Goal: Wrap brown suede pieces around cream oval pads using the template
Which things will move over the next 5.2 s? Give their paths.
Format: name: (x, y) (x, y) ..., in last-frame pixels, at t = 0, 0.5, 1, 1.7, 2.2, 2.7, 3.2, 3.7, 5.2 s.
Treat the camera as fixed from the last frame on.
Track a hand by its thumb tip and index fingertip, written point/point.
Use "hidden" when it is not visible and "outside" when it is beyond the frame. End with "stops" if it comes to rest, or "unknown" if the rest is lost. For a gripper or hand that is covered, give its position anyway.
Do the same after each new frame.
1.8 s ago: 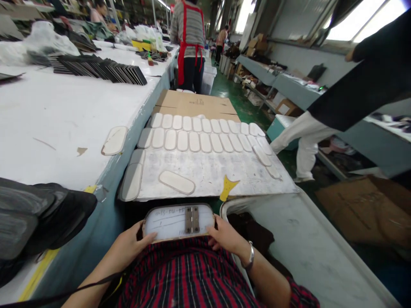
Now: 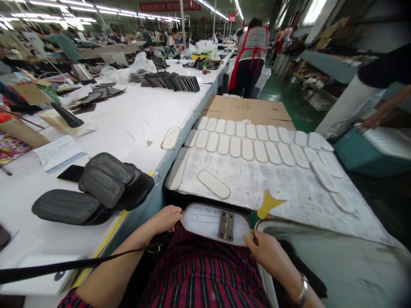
cream oval pad: (214, 184) (214, 184) (214, 184) (214, 184) (214, 184) (214, 184) (214, 184) (214, 184) (212, 172)
left hand: (183, 217)/(180, 222) (187, 212)/(181, 219) (185, 213)/(181, 219) (185, 214)/(180, 222) (186, 211)/(180, 220) (184, 215)/(180, 221) (182, 215)/(179, 221) (194, 203)/(192, 210) (202, 166)/(199, 167)
right hand: (246, 235)/(251, 245) (250, 237)/(251, 242) (252, 234)/(251, 241) (253, 227)/(254, 242) (251, 224)/(250, 241) (251, 234)/(254, 240) (247, 234)/(252, 241) (248, 218)/(251, 230) (223, 187)/(224, 169)

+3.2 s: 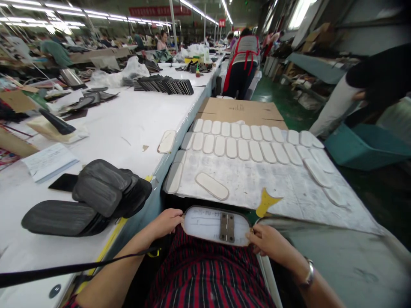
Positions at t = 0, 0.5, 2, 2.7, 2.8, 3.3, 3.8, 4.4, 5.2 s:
cream oval pad: (212, 186) (212, 186) (209, 175) (231, 219) (224, 232) (216, 226) (214, 225) stops
left hand: (181, 220)/(179, 226) (193, 207)/(190, 214) (199, 169)/(196, 170) (161, 191)/(174, 187) (168, 200)/(180, 200) (192, 223)/(192, 211) (191, 224)/(192, 211) (190, 226)/(186, 202) (213, 252)/(229, 227)
right hand: (246, 234)/(252, 241) (246, 218)/(250, 229) (220, 189)/(220, 171) (257, 245)/(245, 214) (254, 254)/(239, 222) (237, 245)/(232, 216) (235, 243)/(228, 213) (236, 244)/(227, 213) (277, 221)/(266, 207)

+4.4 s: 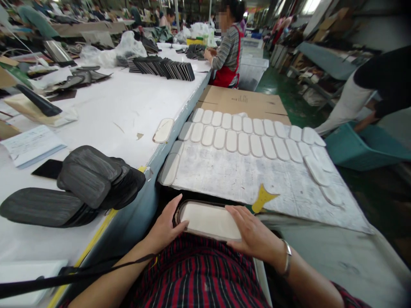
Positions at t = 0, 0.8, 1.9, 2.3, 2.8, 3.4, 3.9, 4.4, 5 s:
left hand: (184, 220)/(181, 195) (207, 247)/(225, 223) (219, 256)/(238, 228) (216, 249)/(237, 230) (218, 251)/(237, 231) (221, 263)/(239, 233) (178, 207)/(178, 209) (184, 209)/(180, 207) (209, 211)/(220, 204)
right hand: (231, 241)/(224, 208) (277, 220)/(266, 205) (239, 237)/(244, 249) (249, 231)/(252, 236) (251, 226)/(251, 233) (242, 224)/(248, 230) (244, 225)/(248, 232) (242, 223)/(249, 230) (227, 201)/(219, 209)

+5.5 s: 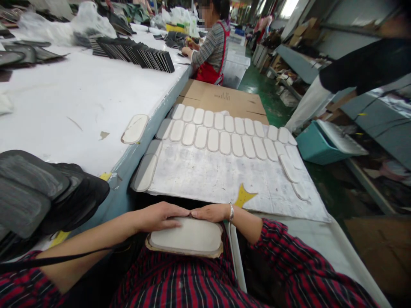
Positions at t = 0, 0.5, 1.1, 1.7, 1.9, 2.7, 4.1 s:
left hand: (178, 225)/(191, 215) (159, 222)/(169, 214) (179, 236)/(188, 222) (161, 232)/(169, 221) (170, 230)/(177, 216) (199, 280)/(206, 251) (202, 259)/(204, 255)
right hand: (193, 216)/(182, 217) (165, 213)/(160, 216) (197, 221)/(186, 218) (180, 211)/(173, 216) (204, 214)/(195, 217) (221, 269)/(228, 246) (213, 255)/(217, 261)

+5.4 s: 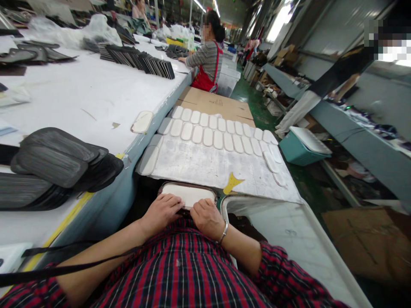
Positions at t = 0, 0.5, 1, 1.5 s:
left hand: (180, 215)/(185, 205) (181, 207)/(185, 205) (180, 206)/(183, 203) (161, 189)/(164, 177)
right hand: (193, 213)/(195, 215) (193, 207)/(196, 209) (192, 205)/(194, 184) (182, 208)/(186, 182)

